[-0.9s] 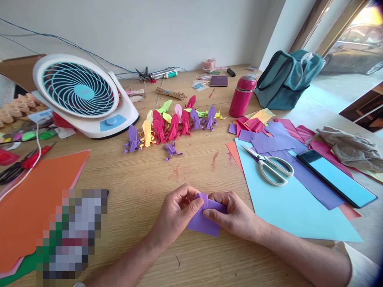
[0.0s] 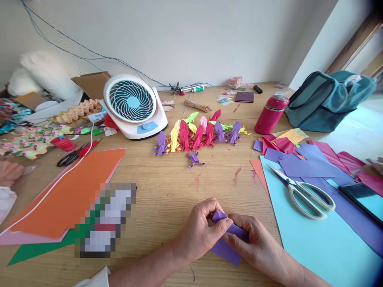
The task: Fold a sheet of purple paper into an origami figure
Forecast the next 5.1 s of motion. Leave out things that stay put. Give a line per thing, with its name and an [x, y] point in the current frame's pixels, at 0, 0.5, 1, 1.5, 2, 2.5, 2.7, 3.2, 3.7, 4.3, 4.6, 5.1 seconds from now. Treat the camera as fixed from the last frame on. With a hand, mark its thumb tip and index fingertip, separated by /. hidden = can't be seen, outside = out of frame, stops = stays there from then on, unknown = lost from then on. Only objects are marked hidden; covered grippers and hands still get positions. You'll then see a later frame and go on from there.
folded purple origami paper: [228, 239] [227, 240] [226, 240] [225, 242] [228, 242] [230, 239] [229, 234] [228, 228] [228, 227] [228, 226] [226, 223] [223, 219]
left hand: [233, 220]/[221, 225] [228, 216]/[219, 224] [227, 216]/[219, 223] [218, 202]/[219, 221] [236, 230]/[222, 227] [233, 231]/[224, 227] [232, 225]/[223, 225] [228, 218]/[218, 221] [229, 218]/[219, 222] [228, 220]/[218, 221] [228, 217]/[217, 222] [227, 214]/[220, 220]
right hand: [222, 234]/[230, 242] [224, 237]/[225, 242] [223, 235]/[229, 244] [223, 237]/[236, 245] [219, 234]/[227, 242] [220, 233]/[233, 241] [220, 228]/[233, 237] [223, 227]/[232, 233] [222, 225]/[233, 231] [224, 224]/[233, 233] [222, 225]/[231, 230] [221, 225]/[230, 230]

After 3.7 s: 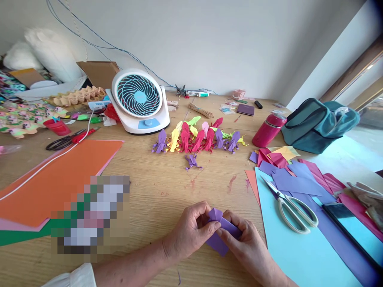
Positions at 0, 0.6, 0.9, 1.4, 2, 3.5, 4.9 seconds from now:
folded purple origami paper: [220, 233] [220, 231] [219, 228] [215, 224] [214, 230] [206, 237] [214, 211]
left hand: [222, 224]/[211, 226] [221, 225]/[210, 226] [221, 223]/[210, 226] [220, 220]/[213, 225] [220, 220]/[208, 224] [210, 202]/[208, 220] [214, 209]/[206, 207]
right hand: [214, 230]/[224, 237] [216, 230]/[224, 239] [214, 230]/[221, 236] [213, 230]/[221, 236] [213, 234]/[223, 242] [212, 231]/[224, 248] [221, 220]/[221, 225]

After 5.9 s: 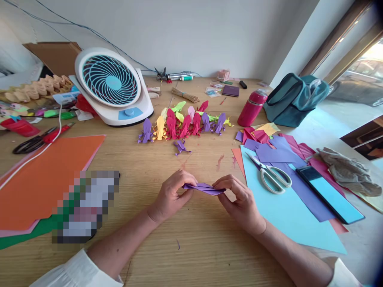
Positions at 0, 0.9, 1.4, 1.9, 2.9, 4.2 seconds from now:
folded purple origami paper: [205, 189] [203, 190] [202, 204] [206, 188] [201, 195] [198, 193]
left hand: [192, 187]/[197, 188] [191, 184]/[193, 187] [198, 190]/[199, 190] [195, 189]/[200, 181] [195, 204]/[198, 207] [189, 196]/[193, 200]
right hand: [219, 191]/[215, 192] [219, 196]/[212, 196] [222, 198]/[212, 198] [216, 197]/[208, 198] [207, 208]/[205, 209] [206, 201]/[206, 203]

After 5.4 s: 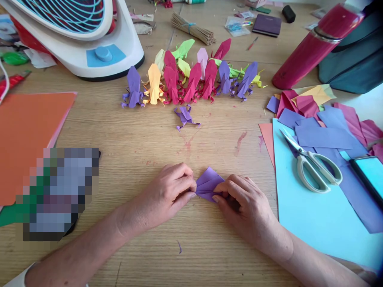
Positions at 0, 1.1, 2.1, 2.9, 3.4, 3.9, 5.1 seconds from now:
left hand: [193, 191]/[193, 196] [196, 188]/[196, 193] [194, 188]/[192, 189] [192, 212]/[204, 196] [199, 219]/[212, 203] [202, 217]/[218, 200] [210, 224]/[225, 202]
right hand: [218, 194]/[217, 197] [223, 192]/[216, 197] [220, 212]/[206, 198] [222, 210]/[213, 195] [242, 197]/[229, 197] [241, 189]/[228, 188] [241, 189]/[227, 184]

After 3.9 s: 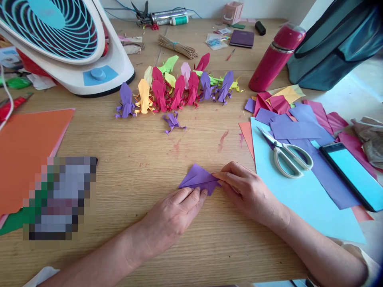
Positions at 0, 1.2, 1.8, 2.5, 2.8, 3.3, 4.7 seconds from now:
folded purple origami paper: [199, 180] [198, 179] [202, 181] [210, 187] [210, 192] [198, 182] [188, 189]
left hand: [191, 209]/[205, 193] [199, 215]/[211, 194] [200, 220]/[210, 201] [192, 212]/[204, 203] [193, 213]/[205, 199] [194, 203]/[197, 180] [185, 200]/[189, 205]
right hand: [223, 180]/[213, 181] [223, 181]/[211, 177] [222, 177]/[211, 172] [220, 178]/[213, 171] [220, 179]/[214, 172] [221, 190]/[211, 184] [205, 197]/[199, 195]

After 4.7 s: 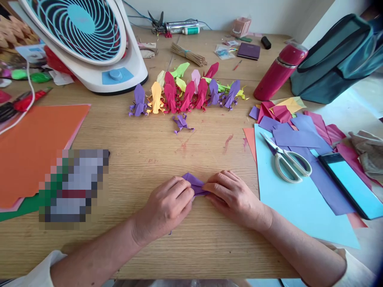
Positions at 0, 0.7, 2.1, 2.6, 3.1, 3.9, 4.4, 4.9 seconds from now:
left hand: [190, 195]/[194, 200] [192, 195]/[193, 202] [182, 201]/[191, 197] [181, 203]/[192, 196] [178, 205]/[193, 195] [177, 204]/[197, 193] [185, 215]/[197, 192] [186, 223]/[197, 192]
right hand: [209, 194]/[203, 191] [209, 192]/[208, 198] [213, 190]/[205, 195] [225, 188]/[214, 187] [221, 203]/[211, 196] [221, 204]/[207, 196] [222, 205]/[210, 195] [215, 208]/[207, 192]

